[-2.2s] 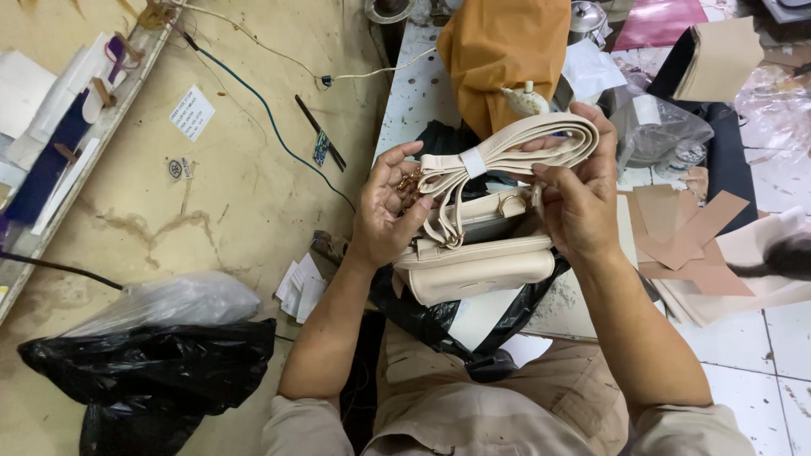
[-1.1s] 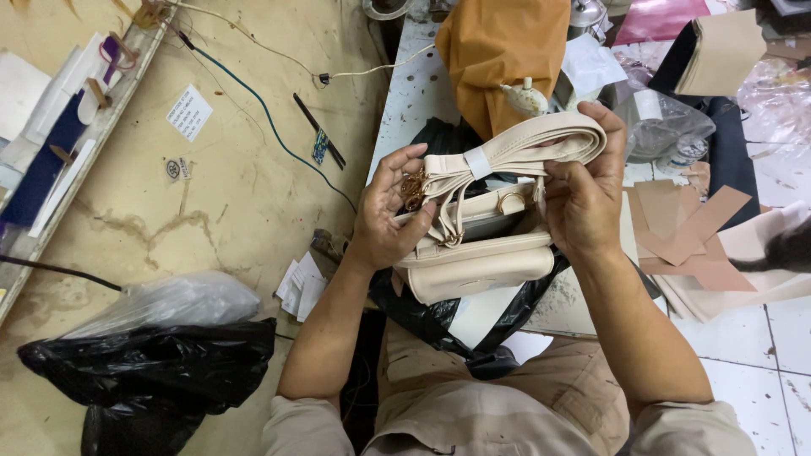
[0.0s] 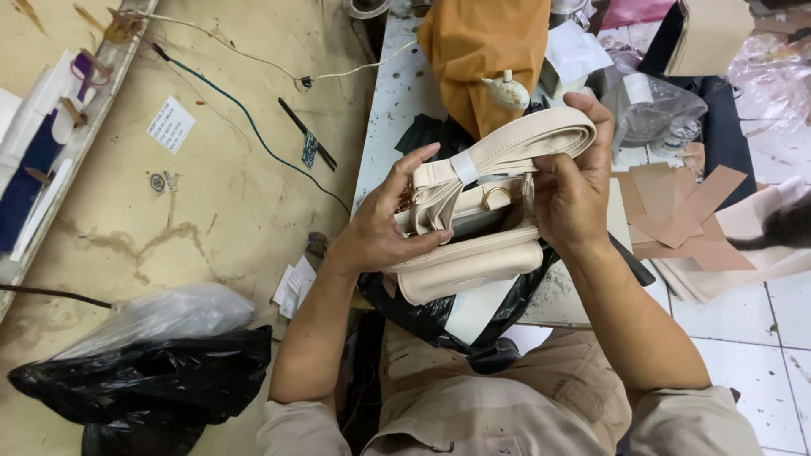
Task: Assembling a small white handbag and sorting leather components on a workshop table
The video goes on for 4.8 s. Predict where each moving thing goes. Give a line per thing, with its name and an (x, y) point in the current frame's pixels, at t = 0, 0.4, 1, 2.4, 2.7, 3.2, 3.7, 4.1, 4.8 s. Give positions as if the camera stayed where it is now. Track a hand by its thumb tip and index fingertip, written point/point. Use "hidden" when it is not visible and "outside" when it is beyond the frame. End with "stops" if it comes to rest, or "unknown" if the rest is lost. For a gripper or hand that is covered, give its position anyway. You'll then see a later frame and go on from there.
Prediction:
bundled cream strap: (497, 155) (499, 159) (507, 164) (502, 169) (497, 174) (487, 193) hidden hidden hidden
left hand: (446, 235)/(434, 148) (446, 243)/(433, 153) (443, 237)/(433, 163) (440, 235)/(434, 196) (443, 238)/(436, 198) (443, 255)/(435, 197) (423, 275)/(419, 206) (411, 289)/(382, 231) (410, 303)/(377, 260)
right hand: (542, 157)/(581, 102) (542, 164)/(582, 107) (555, 165)/(593, 113) (541, 167)/(567, 106) (533, 172)/(555, 108) (526, 198)/(493, 142) (493, 228)/(494, 170) (504, 230)/(557, 153) (547, 219)/(544, 185)

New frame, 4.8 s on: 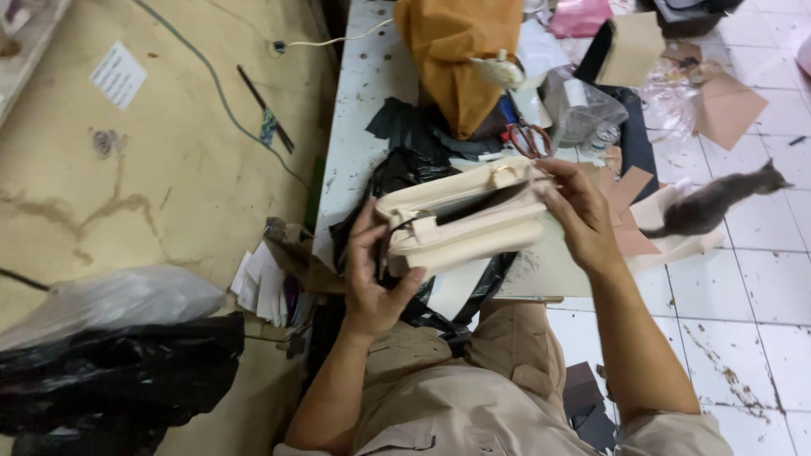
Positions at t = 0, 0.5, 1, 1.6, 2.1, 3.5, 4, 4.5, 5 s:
small cream handbag: (461, 218) (448, 219) (448, 231) (505, 221) (500, 214) (426, 95) (375, 93) (333, 92) (326, 101)
left hand: (422, 272)/(386, 230) (392, 254)/(378, 218) (386, 256)/(382, 233) (443, 262)/(416, 209) (448, 244)/(422, 206) (442, 271)/(431, 241) (395, 221)/(374, 192) (334, 149)/(286, 129) (303, 149)/(299, 160)
right hand: (547, 191)/(542, 160) (487, 231)/(470, 166) (467, 223)/(481, 199) (538, 220)/(550, 198) (531, 200)/(538, 174) (430, 50)/(462, 45) unknown

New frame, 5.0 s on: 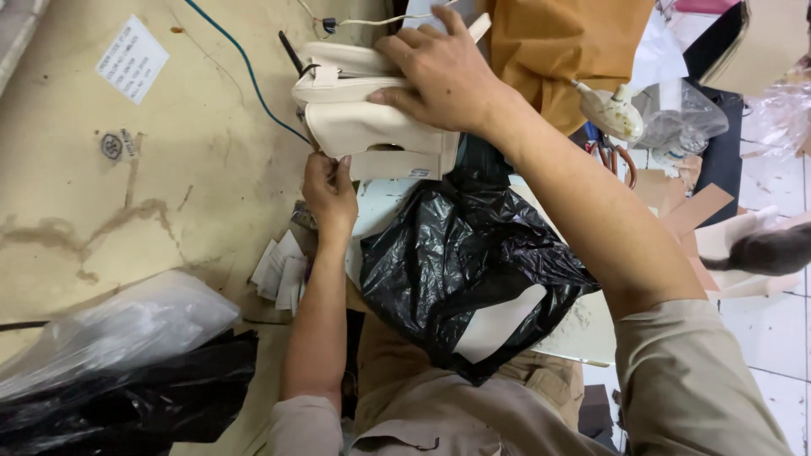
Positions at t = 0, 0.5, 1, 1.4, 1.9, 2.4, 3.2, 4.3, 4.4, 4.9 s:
small cream handbag: (378, 111) (384, 109) (386, 119) (389, 111) (387, 128) (387, 128) (385, 105) (384, 107) stops
left hand: (344, 157)/(338, 169) (344, 151)/(338, 160) (360, 138)/(315, 108) (352, 145)/(318, 129) (435, 254)/(404, 233) (424, 249)/(409, 249) (499, 91)/(443, 60) (451, 87)/(443, 94) (457, 87)/(448, 93) (469, 93)/(433, 101)
right hand: (368, 98)/(385, 49) (445, 126)/(442, 90) (535, 245)/(538, 223) (499, 238)/(499, 214) (519, 305)/(535, 303) (518, 283)/(528, 261) (504, 290)/(521, 299) (506, 293)/(511, 270) (506, 291)/(510, 269) (510, 287)/(514, 280)

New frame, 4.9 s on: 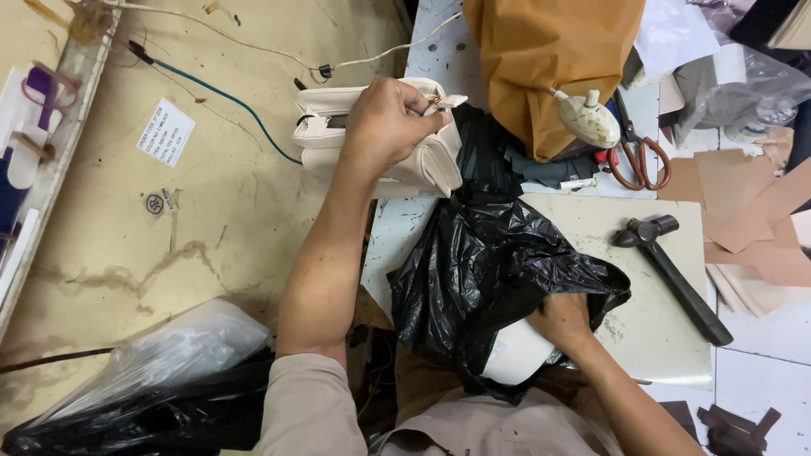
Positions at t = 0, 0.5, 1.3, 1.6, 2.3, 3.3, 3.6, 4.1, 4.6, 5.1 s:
left hand: (449, 116)/(410, 131) (436, 113)/(431, 125) (440, 111)/(429, 125) (440, 114)/(438, 121) (450, 120)/(411, 136) (431, 121)/(421, 116) (453, 100)/(421, 114) (447, 100)/(425, 110) (444, 107)/(413, 111) (443, 117)/(441, 112)

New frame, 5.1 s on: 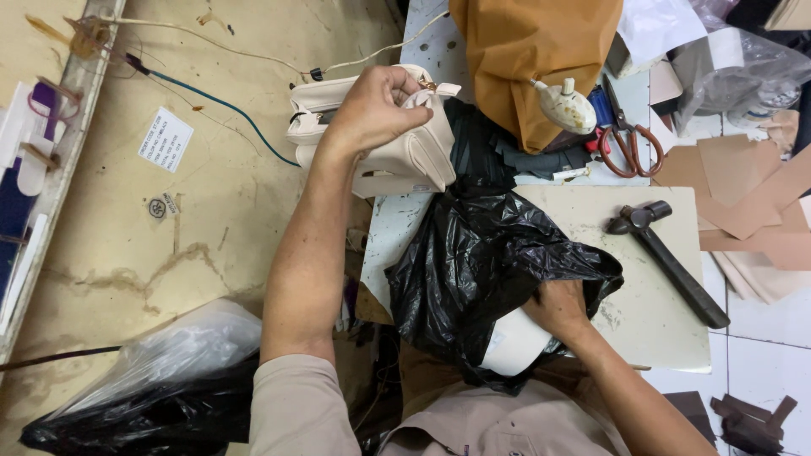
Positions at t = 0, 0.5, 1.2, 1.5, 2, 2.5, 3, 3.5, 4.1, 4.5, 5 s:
small cream handbag: (371, 133) (372, 132) (375, 131) (374, 132) (374, 131) (373, 134) (377, 135) (381, 135) (364, 156) (353, 206) (390, 282)
black plastic bag with white sheet: (492, 284) (489, 283) (489, 284) (489, 283) (490, 282) (490, 282) (489, 283) (490, 282) (488, 283) (489, 285) (463, 211)
left hand: (426, 113)/(424, 108) (427, 121)/(411, 124) (435, 128)/(431, 118) (433, 128)/(430, 120) (437, 126)/(424, 124) (433, 127)/(427, 118) (442, 138)/(432, 120) (449, 137)/(432, 120) (403, 160)/(400, 139) (322, 217)/(349, 199) (473, 310)/(477, 290)
right hand: (526, 287)/(532, 276) (527, 287)/(532, 278) (528, 292)/(531, 276) (526, 292)/(530, 273) (525, 293)/(532, 272) (522, 294)/(531, 271) (523, 295)/(532, 279) (524, 295)/(533, 281) (522, 296)/(533, 282) (520, 324)/(537, 313) (478, 298)/(474, 259)

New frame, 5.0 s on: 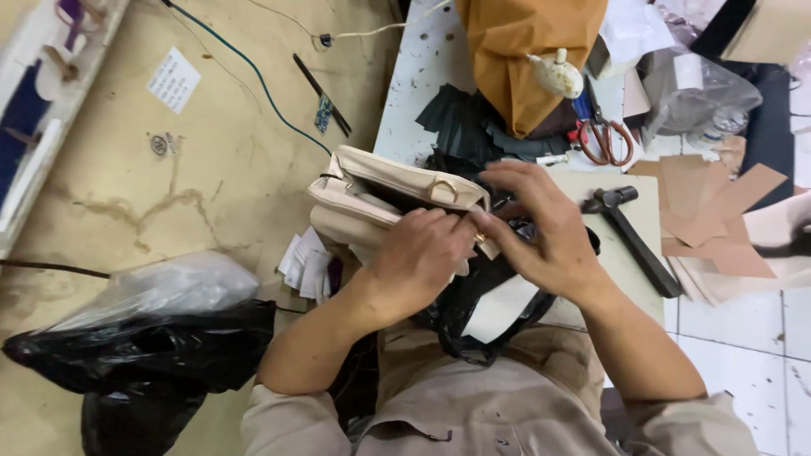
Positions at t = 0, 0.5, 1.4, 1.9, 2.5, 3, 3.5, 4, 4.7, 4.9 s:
small cream handbag: (395, 213) (411, 224) (476, 266) (504, 276) (504, 283) (503, 283) (496, 277) (509, 278) (496, 255) (499, 249)
left hand: (467, 246)/(472, 230) (448, 193)/(466, 186) (524, 221)/(547, 204) (580, 232)/(586, 223) (596, 240)/(600, 231) (603, 245)/(604, 242) (578, 257)/(582, 246) (600, 240)/(606, 236) (530, 197)/(552, 188) (528, 190)/(549, 187)
right hand: (477, 223)/(477, 187) (487, 252)/(470, 226) (566, 233)/(593, 240) (592, 246)/(605, 257) (593, 248)/(637, 262) (594, 253)/(635, 266) (585, 255)/(611, 258) (598, 250)/(602, 250) (565, 214)/(575, 195) (556, 215)/(574, 210)

